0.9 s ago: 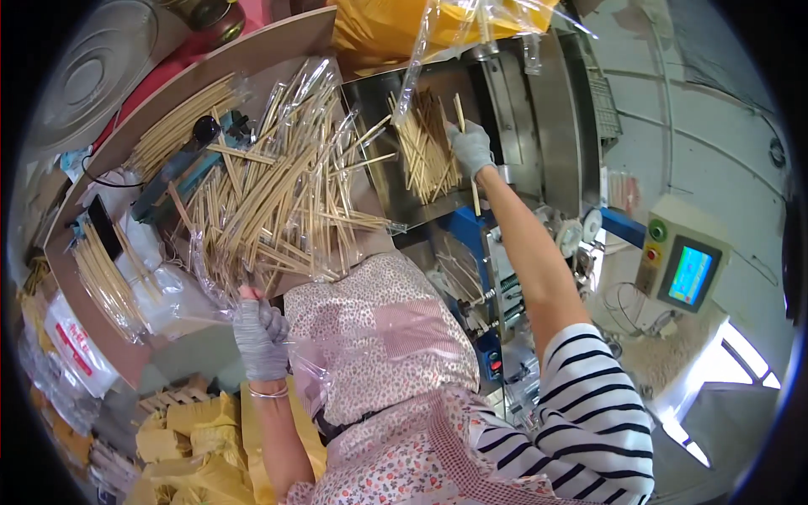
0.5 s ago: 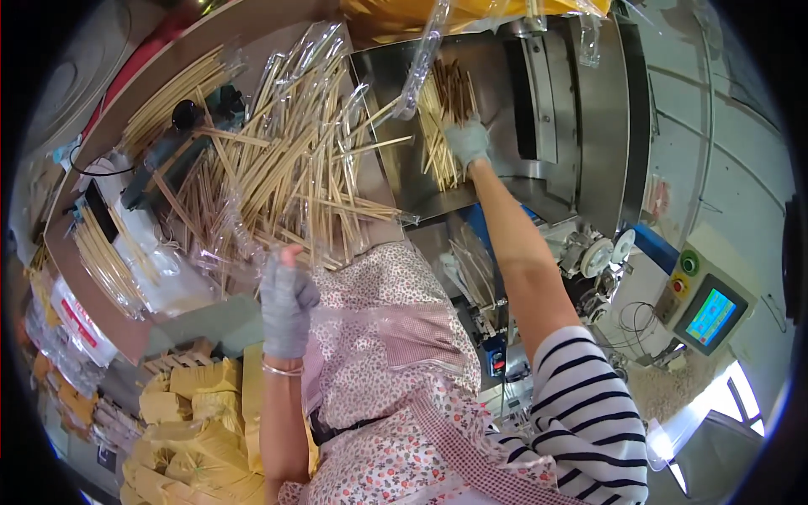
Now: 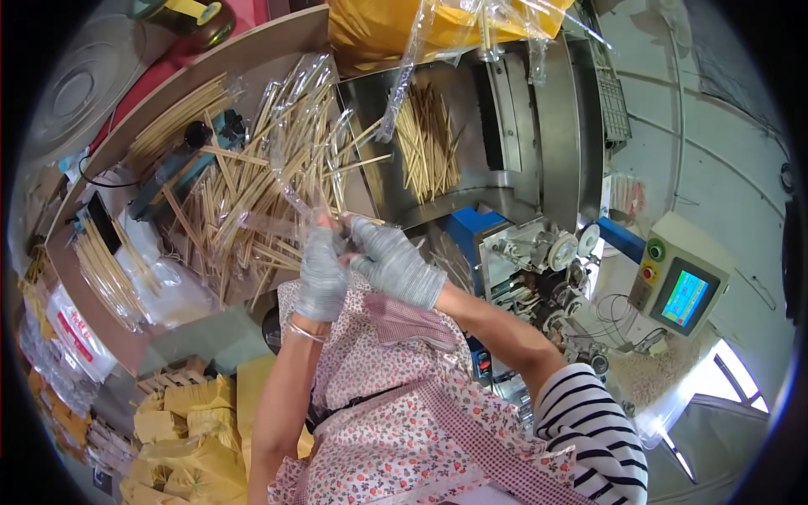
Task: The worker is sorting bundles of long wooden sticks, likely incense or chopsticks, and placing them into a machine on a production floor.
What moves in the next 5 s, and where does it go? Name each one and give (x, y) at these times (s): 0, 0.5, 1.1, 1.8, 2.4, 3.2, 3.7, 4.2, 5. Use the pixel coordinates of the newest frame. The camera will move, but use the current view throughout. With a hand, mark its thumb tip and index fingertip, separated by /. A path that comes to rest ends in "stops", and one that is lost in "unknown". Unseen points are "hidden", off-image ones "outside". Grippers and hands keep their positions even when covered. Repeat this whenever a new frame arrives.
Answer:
clear plastic wrapper strip: (297, 202) outside hidden hidden hidden hidden hidden hidden hidden
pair of wooden chopsticks: hidden hidden hidden (182, 231) (219, 268) (284, 366) (235, 336) (253, 374) (313, 331)
clear plastic chopstick sleeve: hidden hidden hidden hidden hidden hidden (211, 326) (230, 367) outside
left hand: (321, 220)/(346, 223) (308, 258)/(305, 250) (285, 252)/(280, 257) (230, 275)/(227, 276) (266, 281)/(286, 275) (193, 305)/(211, 285) (261, 353)/(293, 341) (282, 366)/(315, 353) (319, 339)/(324, 333)
right hand: (350, 260)/(347, 221) outside (309, 275)/(309, 267) (175, 222)/(186, 214) (144, 240)/(179, 249) (264, 373)/(281, 368) (257, 343)/(255, 313) (186, 392)/(193, 375) unknown

